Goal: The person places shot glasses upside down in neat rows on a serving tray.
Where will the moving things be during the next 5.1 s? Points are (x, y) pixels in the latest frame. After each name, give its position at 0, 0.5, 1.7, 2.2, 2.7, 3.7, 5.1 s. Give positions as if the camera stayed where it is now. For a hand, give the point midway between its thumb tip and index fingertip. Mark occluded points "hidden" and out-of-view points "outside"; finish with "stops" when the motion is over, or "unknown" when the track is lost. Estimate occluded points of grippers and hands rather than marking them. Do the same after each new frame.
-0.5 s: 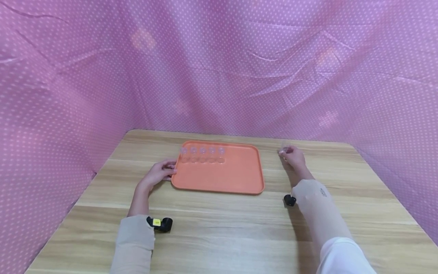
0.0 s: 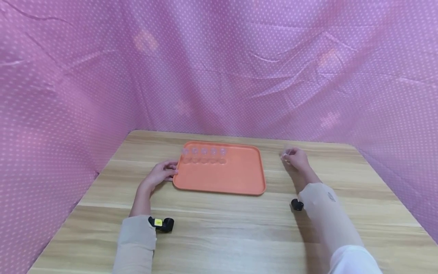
clear shot glass: (284, 155) (282, 152) (263, 153) (253, 153) (243, 154) (240, 152) (233, 154)
right hand: (282, 155) (277, 153) (258, 154) (247, 154) (238, 157) (242, 153) (227, 151)

